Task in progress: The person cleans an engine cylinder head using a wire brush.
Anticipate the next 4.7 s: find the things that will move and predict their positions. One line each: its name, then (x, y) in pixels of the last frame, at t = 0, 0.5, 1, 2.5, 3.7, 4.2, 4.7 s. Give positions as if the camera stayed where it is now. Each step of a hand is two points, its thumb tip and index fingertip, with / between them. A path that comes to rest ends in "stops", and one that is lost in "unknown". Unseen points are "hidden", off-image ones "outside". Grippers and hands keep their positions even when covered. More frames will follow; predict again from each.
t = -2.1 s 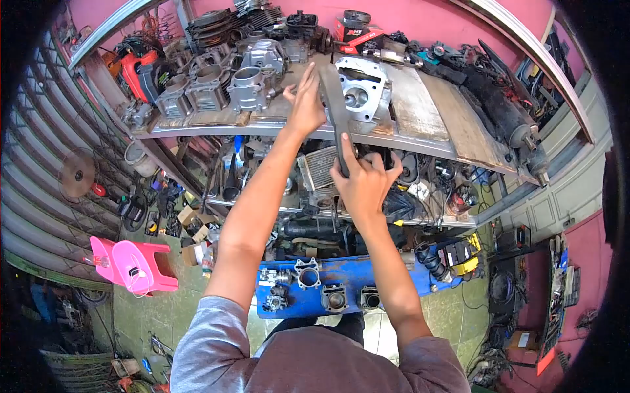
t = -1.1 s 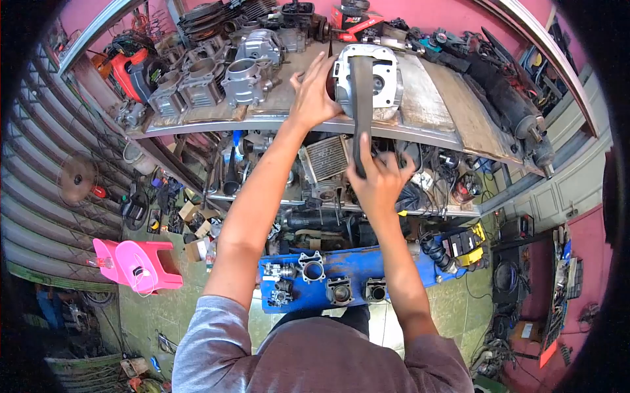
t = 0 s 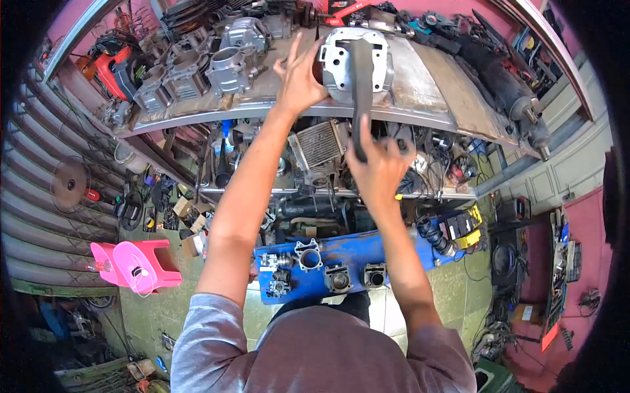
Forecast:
silver finned engine cylinder head: (352, 64) (351, 59) (354, 58) (355, 62) (353, 60) (354, 71) (361, 74)
dark-handled wire brush: (362, 96) (371, 69) (375, 127) (391, 101) (375, 74) (369, 118) (371, 126)
left hand: (325, 85)/(323, 39) (331, 84)/(321, 37) (332, 87)/(320, 41) (332, 85)/(321, 42) (334, 86)/(320, 42) (324, 93)/(322, 48) (360, 66)/(347, 47)
right hand: (352, 146)/(363, 115) (361, 121)/(372, 90) (355, 171)/(372, 144) (368, 143)/(388, 118) (360, 124)/(374, 92) (355, 162)/(366, 137) (357, 168)/(370, 143)

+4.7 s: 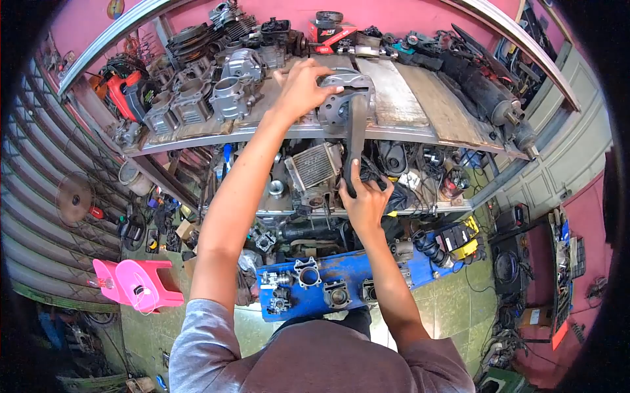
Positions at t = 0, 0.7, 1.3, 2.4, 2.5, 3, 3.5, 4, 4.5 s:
silver finned engine cylinder head: (344, 97) (344, 84) (350, 91) (355, 95) (356, 98) (345, 98) (349, 98) stops
dark-handled wire brush: (355, 143) (373, 159) (384, 138) (382, 126) (383, 132) (358, 133) (340, 146) (337, 123) (341, 110)
left hand: (341, 91)/(330, 74) (342, 67)/(342, 58) (344, 113)/(335, 75) (348, 125)/(337, 77) (348, 130)/(337, 82) (338, 134)/(324, 85) (329, 128)/(326, 85) (328, 132)/(323, 100) (330, 130)/(324, 98)
right hand: (345, 182)/(355, 159) (361, 197)/(372, 173) (365, 176)/(383, 150) (355, 158)/(384, 134) (360, 165)/(388, 141) (354, 173)/(362, 147) (349, 182)/(348, 157) (344, 159)/(354, 132) (346, 152)/(355, 126)

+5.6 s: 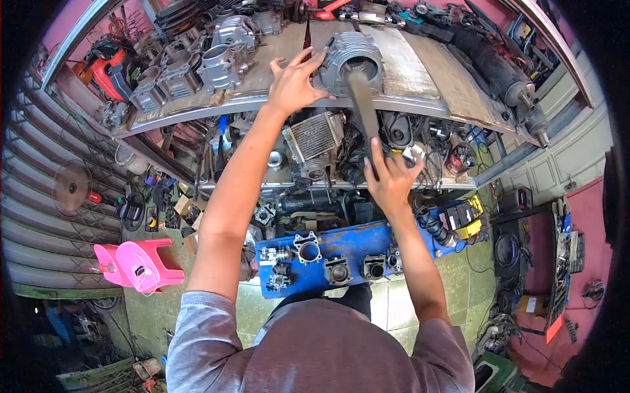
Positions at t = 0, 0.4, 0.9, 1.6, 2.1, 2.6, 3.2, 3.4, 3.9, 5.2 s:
dark-handled wire brush: (367, 118) (365, 114) (358, 113) (343, 110) (345, 121) (395, 113) (383, 108) (374, 118) (357, 106) (366, 121)
left hand: (332, 99)/(326, 50) (333, 100)/(327, 49) (332, 99)/(327, 50) (333, 85)/(325, 51) (332, 82)/(326, 50) (332, 80)/(326, 50) (332, 81)/(326, 50) (331, 81)/(326, 49) (330, 81)/(326, 50) (354, 72)/(331, 43)
right hand: (369, 159)/(373, 136) (361, 152)/(371, 127) (351, 154)/(361, 128) (350, 151)/(355, 128) (350, 156)/(354, 134) (378, 143)/(396, 124) (360, 136)/(382, 117) (357, 152)/(375, 130) (345, 143)/(358, 118) (360, 162)/(368, 135)

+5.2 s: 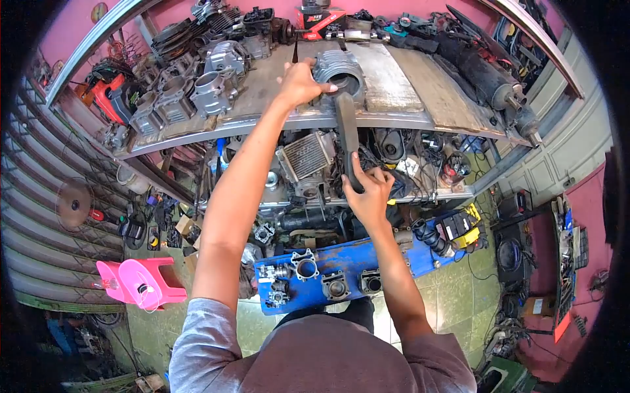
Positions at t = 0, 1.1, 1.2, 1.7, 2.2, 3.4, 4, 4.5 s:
silver finned engine cylinder head: (340, 78) (323, 69) (322, 68) (327, 69) stops
dark-handled wire brush: (349, 140) (353, 82) (352, 90) (356, 109) (355, 116) (316, 109) (317, 109) (343, 114)
left hand: (336, 92)/(315, 65) (323, 93)/(309, 59) (321, 97)/(309, 64) (318, 100)/(304, 57) (315, 103)/(304, 51) (325, 103)/(300, 54) (323, 100)/(301, 52) (317, 105)/(303, 53)
right hand: (346, 179)/(352, 153) (350, 122)/(358, 91) (351, 130)/(358, 100) (351, 150)/(359, 123) (349, 156)/(358, 130) (326, 153)/(323, 123) (328, 150)/(325, 121) (344, 154)/(352, 127)

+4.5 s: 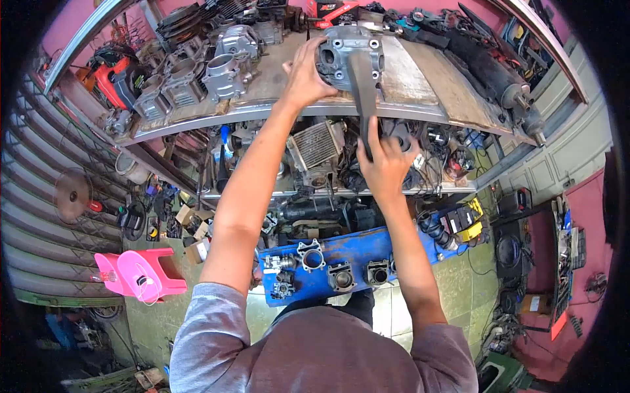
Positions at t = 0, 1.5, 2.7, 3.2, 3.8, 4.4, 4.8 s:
dark-handled wire brush: (365, 102) (399, 95) (352, 108) (347, 99) (343, 110) (360, 77) (363, 77)
right hand: (364, 142)/(375, 115) (389, 121)/(400, 100) (350, 151)/(356, 126) (347, 145)/(352, 116) (349, 152)/(350, 128) (355, 125)/(363, 96) (360, 120)/(368, 94)

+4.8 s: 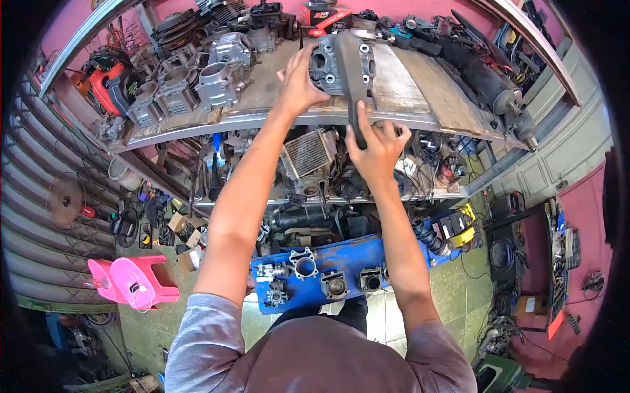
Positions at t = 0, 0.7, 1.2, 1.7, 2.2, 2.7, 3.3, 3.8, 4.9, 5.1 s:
silver finned engine cylinder head: (342, 66) (340, 62) (337, 64) (341, 65) (338, 66) (295, 68) (286, 68) (287, 58) (284, 49) (284, 50)
dark-handled wire brush: (354, 88) (397, 75) (387, 73) (376, 69) stops
left hand: (328, 97)/(315, 46) (330, 88)/(314, 41) (329, 85)/(314, 53) (334, 61)/(318, 45) (331, 71)/(322, 48) (284, 74)/(278, 51) (265, 69)/(281, 46) (270, 60)/(282, 42) (270, 46)/(272, 38) (271, 47)/(270, 41)
right hand: (351, 130)/(360, 104) (395, 95)/(408, 86) (391, 96)/(403, 86) (361, 69)/(362, 45) (352, 66)/(350, 47) (306, 67)/(307, 48) (307, 67)/(288, 45) (306, 56)/(290, 40) (303, 37)/(296, 29) (299, 44)/(288, 31)

